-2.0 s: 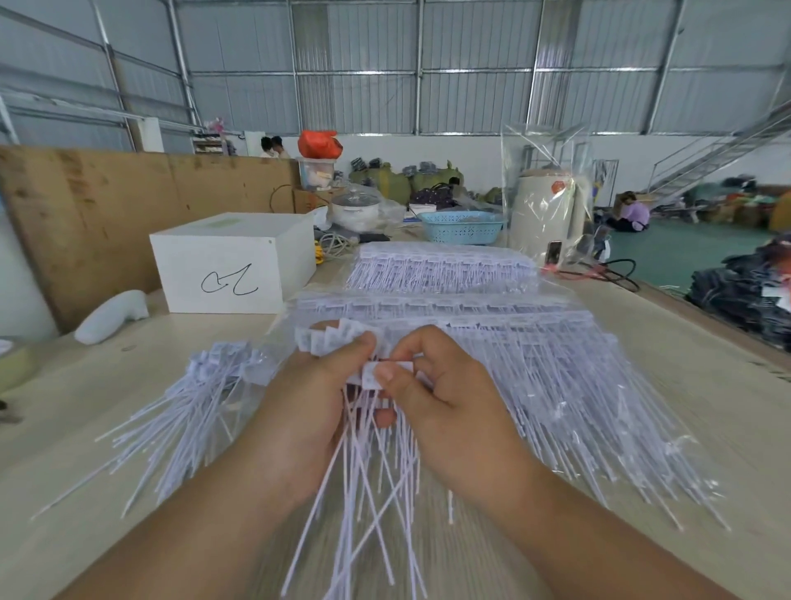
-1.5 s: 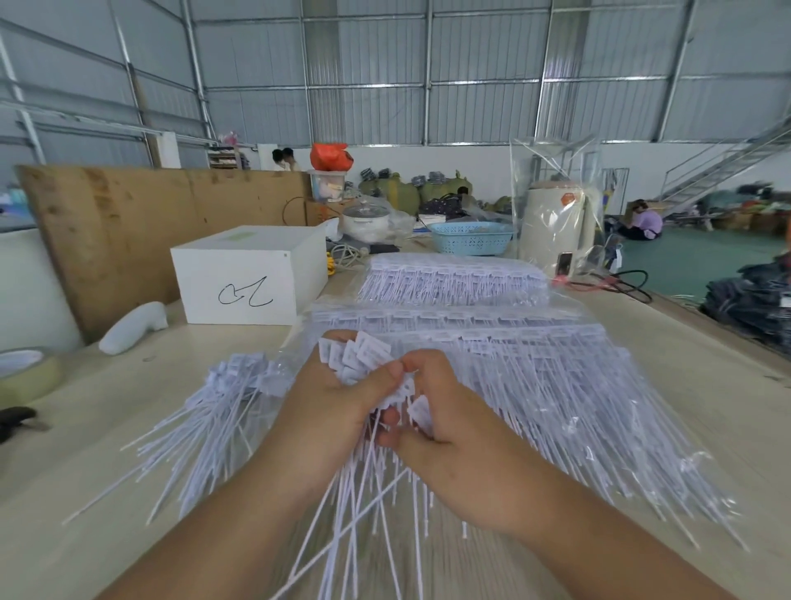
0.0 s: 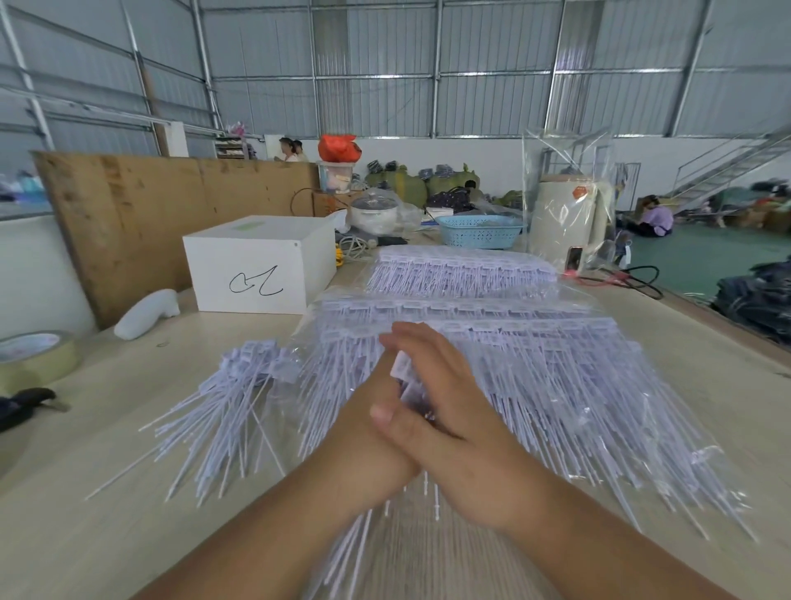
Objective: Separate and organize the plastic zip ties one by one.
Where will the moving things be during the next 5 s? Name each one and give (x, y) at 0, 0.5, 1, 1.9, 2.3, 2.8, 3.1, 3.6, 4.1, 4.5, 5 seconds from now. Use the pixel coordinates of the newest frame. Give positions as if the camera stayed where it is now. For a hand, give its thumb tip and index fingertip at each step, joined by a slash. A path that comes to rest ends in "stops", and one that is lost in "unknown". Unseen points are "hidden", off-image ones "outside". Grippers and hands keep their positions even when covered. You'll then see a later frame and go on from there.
bunch of white zip ties: (405, 384) (440, 380) (466, 401) (255, 355) (247, 381) (247, 381) (247, 381) (247, 381) hidden hidden hidden
strip of white tag zip ties: hidden hidden hidden hidden hidden hidden hidden (481, 330) (474, 309) (461, 272) (441, 272)
right hand: (369, 405)/(371, 327) (406, 367)/(425, 395) (457, 326)/(479, 376) (408, 419)/(410, 407) (416, 405)/(414, 365) (413, 420)/(422, 381) (416, 417)/(431, 362) (419, 397)/(449, 314) (427, 367)/(430, 322) (467, 336)/(507, 276) (501, 345)/(484, 286)

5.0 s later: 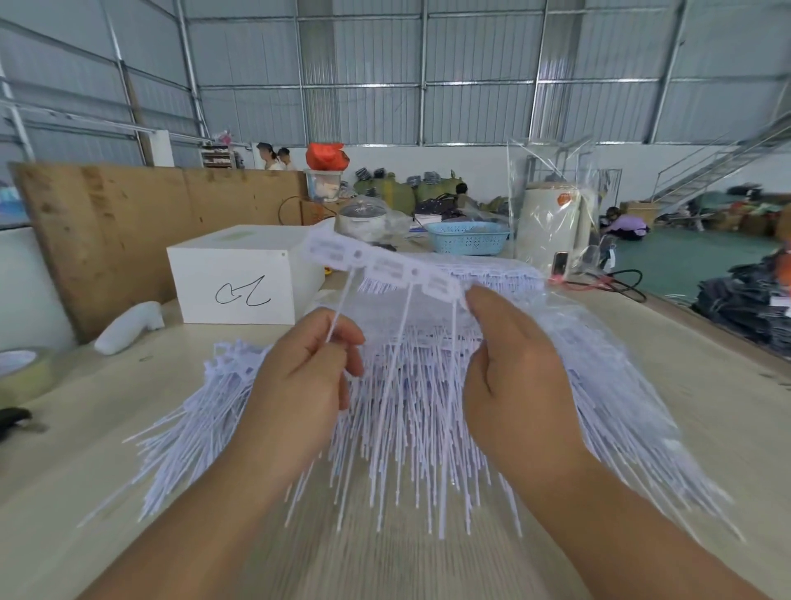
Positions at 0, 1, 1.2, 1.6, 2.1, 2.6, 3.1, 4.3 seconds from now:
strip of white tag zip ties: (426, 282) (453, 371) (433, 390) (427, 384) (424, 391) (424, 407) (430, 403) (423, 402)
left hand: (335, 358)/(364, 351) (341, 330)/(315, 334) (388, 346)/(370, 356) (379, 329)/(381, 342) (386, 356)/(410, 359) (414, 378)/(432, 374) (412, 378)/(419, 384) (403, 359)/(386, 401)
right hand: (488, 354)/(470, 295) (422, 385)/(424, 335) (392, 387)/(399, 371) (384, 383)/(440, 413) (392, 397)/(401, 372) (388, 412)/(407, 311) (411, 415)/(412, 438) (391, 402)/(430, 425)

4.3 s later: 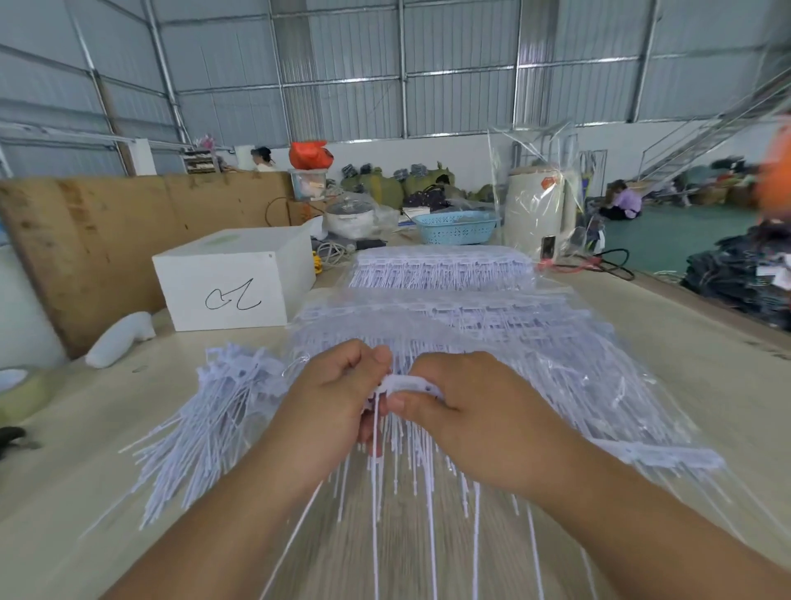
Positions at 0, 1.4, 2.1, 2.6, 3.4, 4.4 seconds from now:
strip of white tag zip ties: (414, 388) (408, 402) (424, 404) (466, 339) (412, 385) (412, 388)
left hand: (391, 347)/(377, 390) (396, 340)/(410, 387) (421, 386)/(413, 401) (368, 336)/(383, 355) (394, 361)/(414, 369) (411, 371)/(406, 370)
right hand: (382, 391)/(422, 410) (374, 421)/(380, 377) (399, 415)/(425, 434) (444, 336)/(461, 344) (403, 393)/(440, 415) (399, 410)/(414, 396)

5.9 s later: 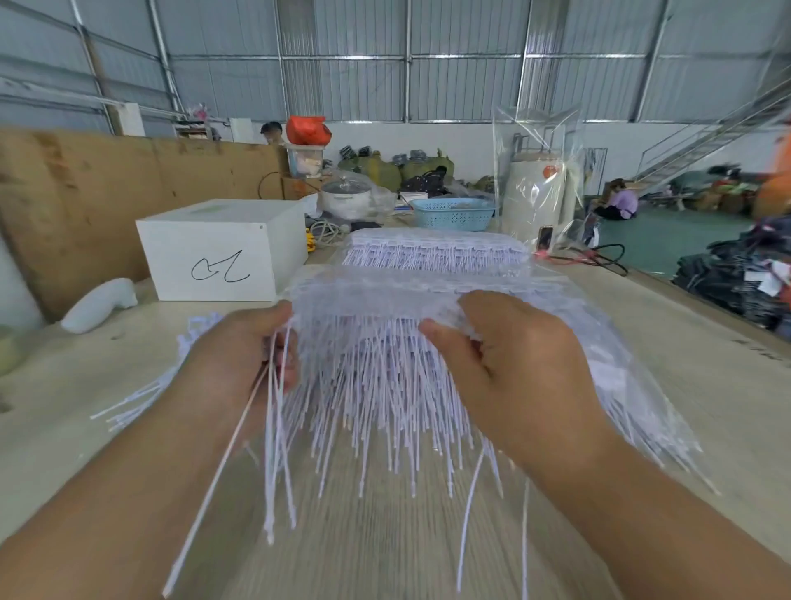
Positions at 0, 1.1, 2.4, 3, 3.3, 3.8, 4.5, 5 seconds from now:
strip of white tag zip ties: (460, 324) (398, 372) (383, 351) (399, 350) (374, 361) (360, 370) (356, 355) (360, 378)
left hand: (300, 304)/(287, 325) (440, 353)/(437, 364) (374, 315)/(371, 318) (367, 322)/(363, 328) (428, 362)/(410, 357) (370, 352)/(374, 337) (358, 315)/(366, 299) (385, 339)/(400, 340)
right hand: (427, 321)/(473, 349) (363, 428)/(394, 285) (368, 352)/(401, 367) (386, 363)/(399, 311) (365, 389)/(381, 288) (389, 374)/(421, 411) (373, 336)/(380, 371) (361, 390)/(360, 326)

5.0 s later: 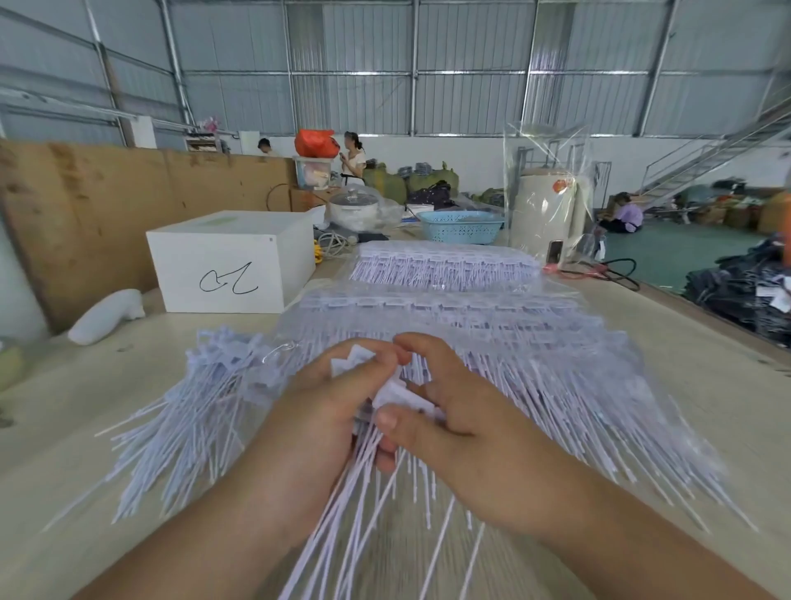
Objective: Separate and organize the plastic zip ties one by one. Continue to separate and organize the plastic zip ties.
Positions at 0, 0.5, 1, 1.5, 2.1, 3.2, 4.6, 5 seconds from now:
strip of white tag zip ties: (377, 402) (368, 385) (364, 389) (364, 387) (349, 380) (373, 375) (231, 345) (229, 354)
left hand: (405, 362)/(418, 361) (379, 356)/(379, 337) (385, 356)/(395, 342) (391, 372)/(386, 337) (372, 347)/(369, 328) (403, 368)/(404, 335) (224, 354)/(213, 375) (236, 372)/(201, 362)
right hand: (378, 415)/(376, 346) (400, 394)/(443, 431) (380, 393)/(390, 338) (385, 414)/(395, 437) (448, 330)/(447, 358) (369, 392)/(355, 387) (401, 402)/(398, 381) (400, 407)/(399, 391)

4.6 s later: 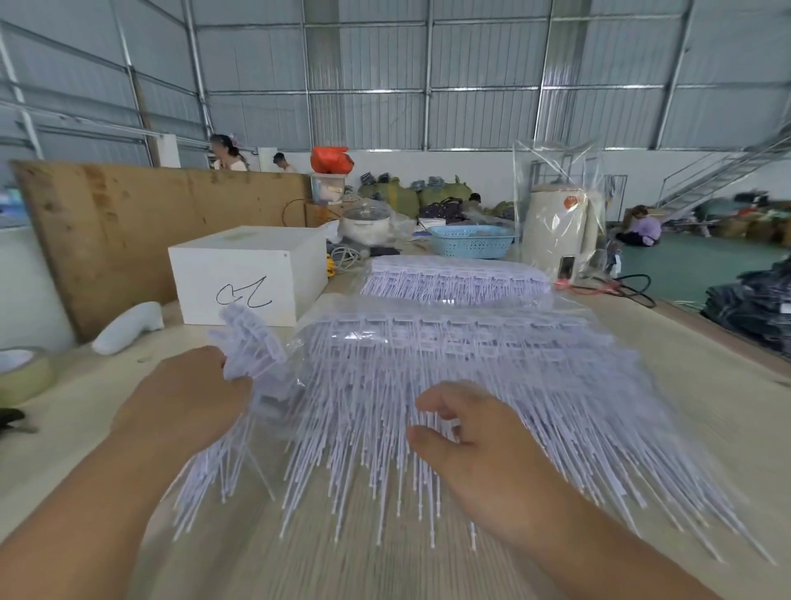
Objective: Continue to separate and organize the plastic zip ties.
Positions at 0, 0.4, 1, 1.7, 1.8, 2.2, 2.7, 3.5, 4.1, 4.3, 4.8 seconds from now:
strip of white tag zip ties: (245, 359) (243, 368) (225, 399) (225, 399) (225, 399) hidden hidden hidden hidden hidden hidden
strip of white tag zip ties: hidden hidden (445, 324) (442, 333) (446, 331) (443, 335) (452, 350) (424, 389) (430, 406) (427, 395) (424, 401)
left hand: (238, 368)/(227, 388) (249, 385)/(216, 375) (382, 411)/(366, 423) (399, 450)/(390, 451) (409, 475)/(406, 474) (358, 381)/(343, 414) (375, 380)/(352, 405) (334, 352)/(320, 367) (378, 381)/(379, 409) (377, 373)/(382, 397) (403, 371)/(404, 406)
right hand: (408, 420)/(405, 398) (407, 424)/(406, 408) (409, 421)/(429, 324) (402, 439)/(408, 357) (410, 435)/(410, 359) (438, 404)/(411, 406) (404, 408)/(391, 394) (411, 398)/(411, 389) (455, 407)/(395, 367) (431, 408)/(401, 394) (394, 401)/(417, 421)

